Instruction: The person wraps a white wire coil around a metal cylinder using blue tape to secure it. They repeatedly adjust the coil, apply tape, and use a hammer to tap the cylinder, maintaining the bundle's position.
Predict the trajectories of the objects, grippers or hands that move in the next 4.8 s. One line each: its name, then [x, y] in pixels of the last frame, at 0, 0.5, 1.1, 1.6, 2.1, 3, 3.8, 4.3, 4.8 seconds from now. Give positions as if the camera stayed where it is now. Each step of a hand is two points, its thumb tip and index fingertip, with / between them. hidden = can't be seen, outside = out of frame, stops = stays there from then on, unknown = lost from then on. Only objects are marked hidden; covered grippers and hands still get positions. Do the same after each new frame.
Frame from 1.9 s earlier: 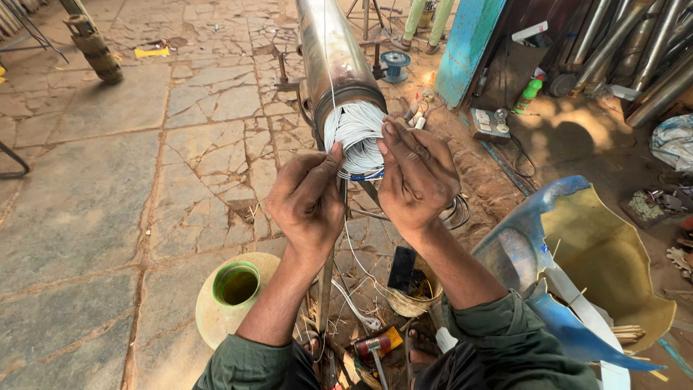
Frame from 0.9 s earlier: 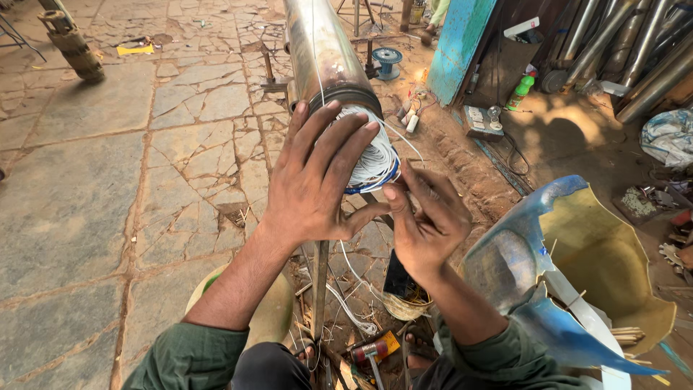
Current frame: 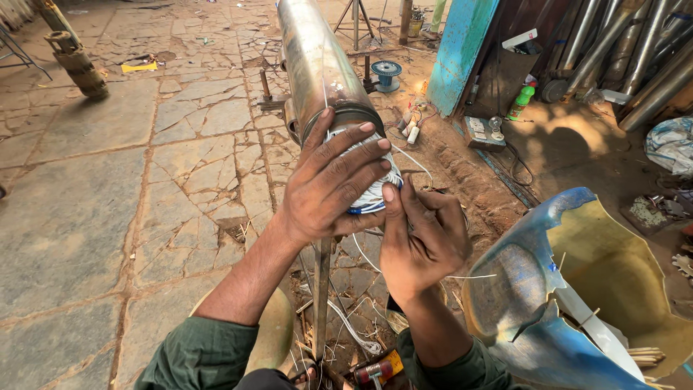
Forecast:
blue tape roll: hidden hidden hidden hidden hidden hidden [426, 158] [367, 288] [364, 298]
left hand: [391, 208]/[383, 163] [344, 192]/[313, 159] [311, 283]/[303, 271] [338, 287]/[334, 279] [314, 279]/[316, 283] [327, 278]/[327, 268] [327, 285]/[325, 273] [358, 310]/[358, 287] [363, 317]/[365, 301]
right hand: [390, 188]/[405, 177] [360, 331]/[370, 322] outside/[369, 380] outside outside outside [404, 187]/[417, 158] [363, 299]/[362, 276] [378, 299]/[374, 287]

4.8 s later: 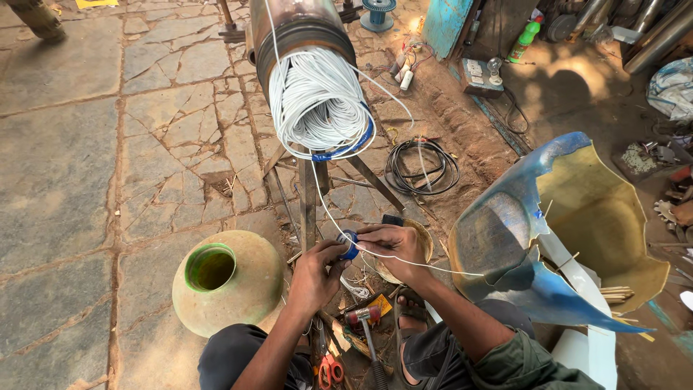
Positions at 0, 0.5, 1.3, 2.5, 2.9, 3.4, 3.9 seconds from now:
blue tape roll: [348, 245] [351, 244] [355, 243] [365, 249] [354, 237] [358, 263] [349, 258]
left hand: [347, 261]/[348, 247] [349, 262]/[346, 248] [352, 261]/[352, 249] [362, 267]/[362, 255] [353, 253]/[349, 241] [374, 274]/[371, 265] [352, 255]/[350, 255]
right hand: [362, 246]/[358, 234] [366, 247]/[366, 236] [369, 247]/[373, 239] [376, 248]/[380, 244] [374, 262]/[376, 260] [376, 259]/[381, 253] [352, 268]/[360, 267]

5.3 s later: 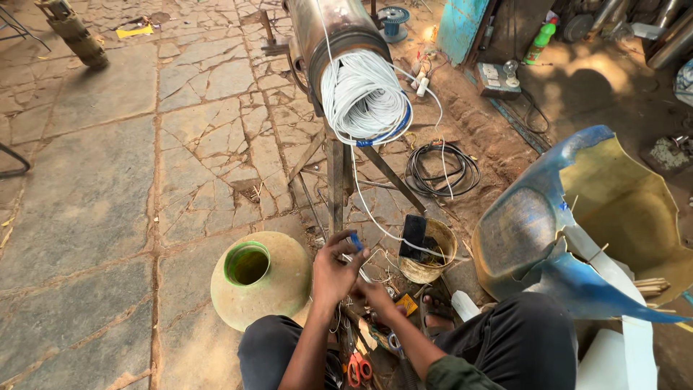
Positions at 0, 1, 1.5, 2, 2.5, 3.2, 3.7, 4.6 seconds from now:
strip of blue tape: [355, 242] [479, 256] [436, 74] [444, 78] [432, 113] [432, 122] [445, 121] [416, 135]
left hand: [365, 254]/[359, 251] [370, 256]/[370, 246] [337, 130]/[348, 91] [400, 152]/[384, 130] [402, 133]/[392, 124] [403, 137]/[395, 125] [401, 139]/[394, 126] [398, 143]/[390, 120]
right hand: [360, 278]/[354, 291] [474, 264]/[477, 255] [392, 122]/[449, 71] [412, 123]/[448, 81] [426, 126]/[438, 110] [424, 135]/[434, 126] [433, 132]/[447, 126] [405, 136]/[417, 145]

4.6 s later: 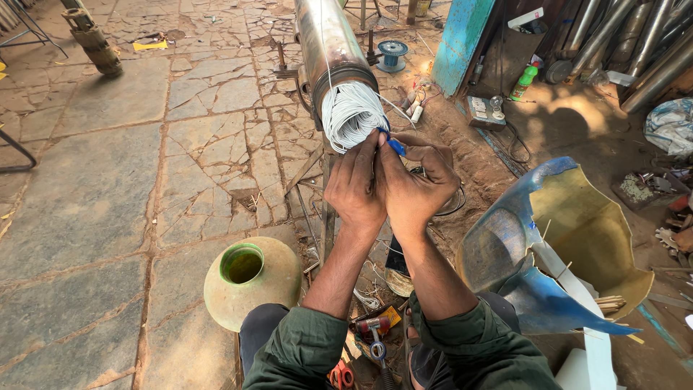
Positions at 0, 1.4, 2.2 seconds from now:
left hand: [379, 151]/[373, 131] [373, 152]/[375, 147] [377, 160]/[379, 154]
right hand: [385, 145]/[394, 153] [392, 144]/[399, 138] [396, 139]/[395, 135]

